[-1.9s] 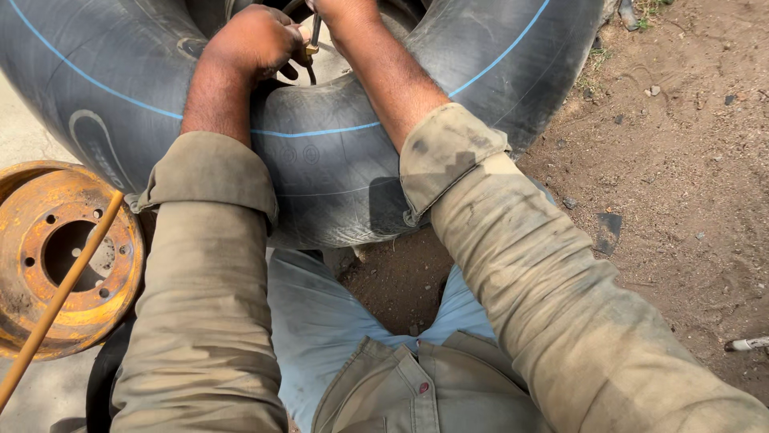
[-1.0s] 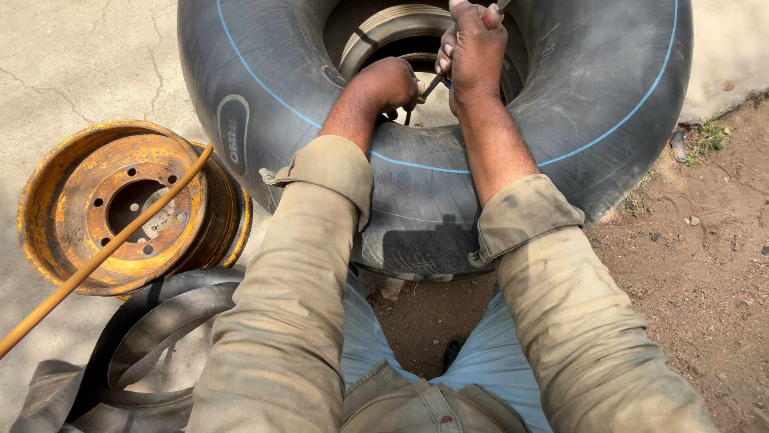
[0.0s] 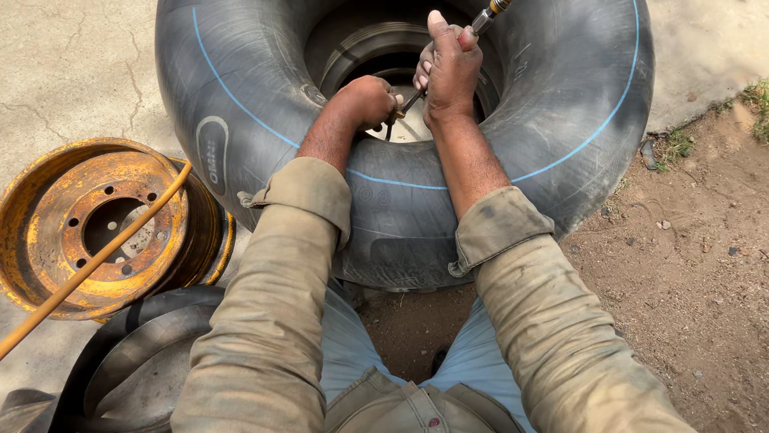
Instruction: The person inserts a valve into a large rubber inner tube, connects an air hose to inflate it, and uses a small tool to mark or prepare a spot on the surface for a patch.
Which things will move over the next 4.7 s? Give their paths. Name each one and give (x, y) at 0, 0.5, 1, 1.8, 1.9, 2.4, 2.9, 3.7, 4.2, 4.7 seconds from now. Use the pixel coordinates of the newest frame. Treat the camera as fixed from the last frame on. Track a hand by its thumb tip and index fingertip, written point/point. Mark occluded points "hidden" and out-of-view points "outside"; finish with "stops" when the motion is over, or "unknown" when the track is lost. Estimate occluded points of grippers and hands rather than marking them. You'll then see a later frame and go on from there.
black rubber inner tube with blue stripe: (402, 154) (402, 154) (402, 154) (402, 154) (402, 154) (532, 168) (490, 167) (466, 174) (455, 156) (425, 151)
orange air hose with metal chuck: (447, 63) (426, 59) (360, 10) (342, 54) (366, 81) hidden hidden hidden (437, 50) (437, 50)
small pale wooden stick: hidden hidden hidden hidden hidden (634, 375) (634, 375) (587, 366) (631, 265) (568, 232)
left hand: (405, 97)/(394, 116) (420, 103)/(419, 117) (404, 83)/(396, 98) (380, 98)/(365, 97) (389, 102)/(371, 98) (523, 213)/(506, 169) (480, 213)/(457, 171) (477, 225)/(454, 195) (533, 226)/(537, 135) (532, 228)/(531, 137)
right hand: (436, 17)/(443, 52) (457, 4)/(450, 26) (636, 190)/(628, 170) (507, 270)/(555, 235) (503, 274)/(560, 238) (495, 273)/(545, 237) (588, 291)/(592, 282) (586, 370)/(590, 365) (626, 270)/(629, 266) (566, 236)/(562, 233)

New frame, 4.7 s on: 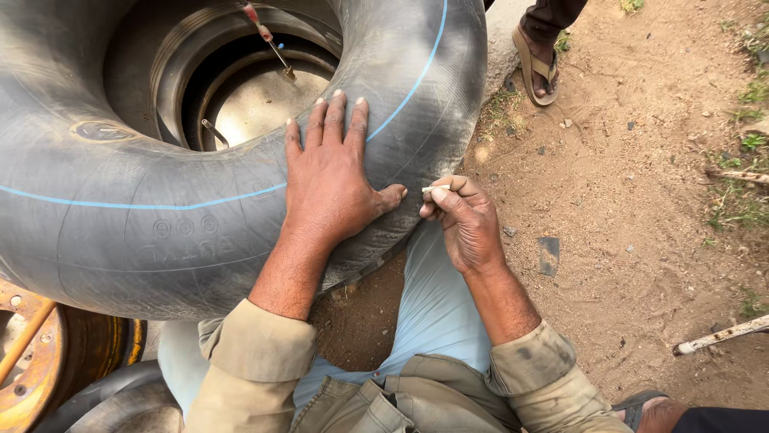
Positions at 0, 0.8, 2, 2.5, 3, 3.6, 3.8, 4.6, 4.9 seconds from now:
black rubber inner tube with blue stripe: (222, 166) (205, 172) (194, 175) (199, 173) (191, 173) stops
small pale wooden stick: (434, 189) (420, 191) (405, 203) (405, 198) (399, 197) (392, 196) (394, 198) (389, 193) (399, 195)
left hand: (400, 197)/(357, 100) (399, 199)/(354, 101) (381, 177)/(354, 107) (381, 177)/(353, 107) (376, 174)/(349, 108) (368, 177)/(350, 110) stops
right hand: (439, 191)/(435, 188) (422, 197)/(423, 187) (403, 202)/(405, 201) (400, 197)/(407, 196) (393, 190)/(403, 196) (397, 196)/(397, 190) (401, 202)/(400, 191) (394, 191)/(401, 192) (402, 198)/(406, 197)

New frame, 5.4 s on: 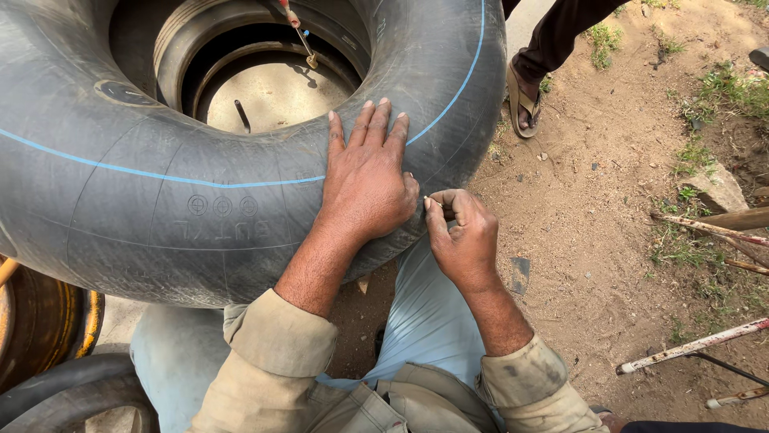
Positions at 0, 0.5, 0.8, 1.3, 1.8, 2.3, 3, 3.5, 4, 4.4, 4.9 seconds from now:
black rubber inner tube with blue stripe: (243, 150) (243, 151) (239, 148) (242, 146) (230, 141) (273, 138) (234, 137) (238, 139) (258, 136) (246, 152) (246, 152)
orange air hose with metal chuck: (288, 12) (288, 12) (288, 12) (288, 12) (288, 12) (288, 12) (288, 12) (285, 11) (275, 21) outside (274, 19)
left hand: (408, 183)/(398, 116) (403, 183)/(398, 114) (405, 182)/(398, 114) (404, 180)/(398, 112) (271, 141)/(238, 111) outside outside outside outside unknown
right hand: (429, 201)/(434, 204) (428, 202)/(431, 202) (432, 204)/(436, 203) (440, 210)/(442, 203) (450, 238)/(449, 230) (294, 211)/(294, 173) (313, 218)/(309, 185) (323, 230)/(319, 198) (305, 222)/(301, 185) outside outside

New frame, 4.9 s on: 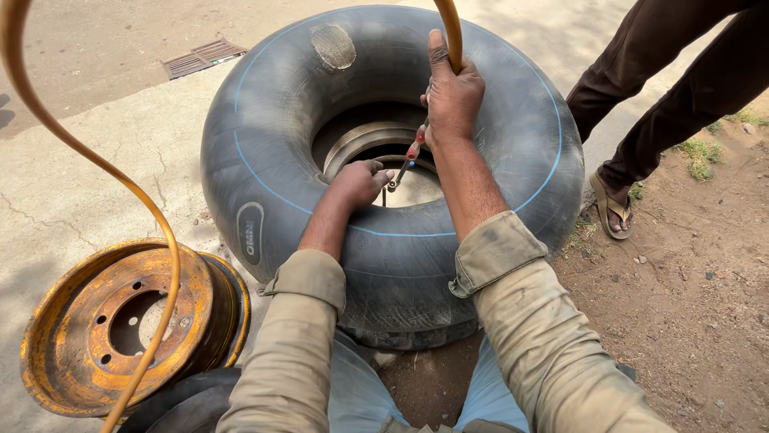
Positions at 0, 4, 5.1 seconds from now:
left hand: (393, 168)/(382, 165) (395, 187)/(381, 193) (395, 157)/(386, 161)
right hand: (434, 34)/(433, 59) (441, 84)/(439, 96) unknown

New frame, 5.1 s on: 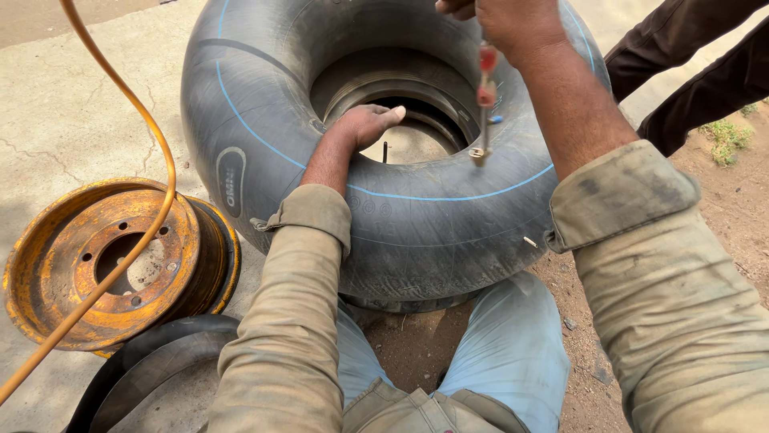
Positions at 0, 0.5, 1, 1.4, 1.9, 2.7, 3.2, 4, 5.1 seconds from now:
black rubber inner tube with blue stripe: (396, 171) (396, 171) (396, 171) (396, 171) (392, 167) (415, 181) (409, 189) (402, 182) (398, 184)
orange air hose with metal chuck: hidden (231, 234) (119, 233) (146, 232) (140, 244) (130, 264) stops
left hand: (399, 109)/(389, 114) outside/(87, 172) (147, 291)/(125, 283) (223, 237)/(180, 220) (502, 201)/(453, 152) (415, 196)/(386, 159) (482, 255)/(459, 158) (475, 208)/(458, 161) (472, 201)/(454, 163)

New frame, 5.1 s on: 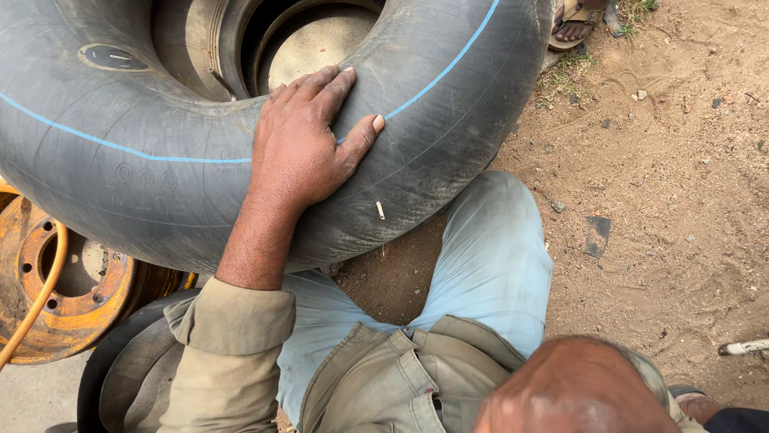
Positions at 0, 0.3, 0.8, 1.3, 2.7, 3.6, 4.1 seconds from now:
black rubber inner tube with blue stripe: (264, 126) (262, 126) (265, 126) (258, 131) (259, 128) (270, 109) hidden
left hand: (379, 122)/(347, 71) (379, 122)/(345, 71) (379, 121)/(345, 70) (377, 122)/(343, 72) (376, 127)/(343, 76) (333, 126)/(287, 69) unknown
right hand: outside/(509, 418) (614, 432)/(510, 423) outside (390, 259)/(405, 193) (450, 215)/(465, 204) (473, 125)/(442, 129) unknown

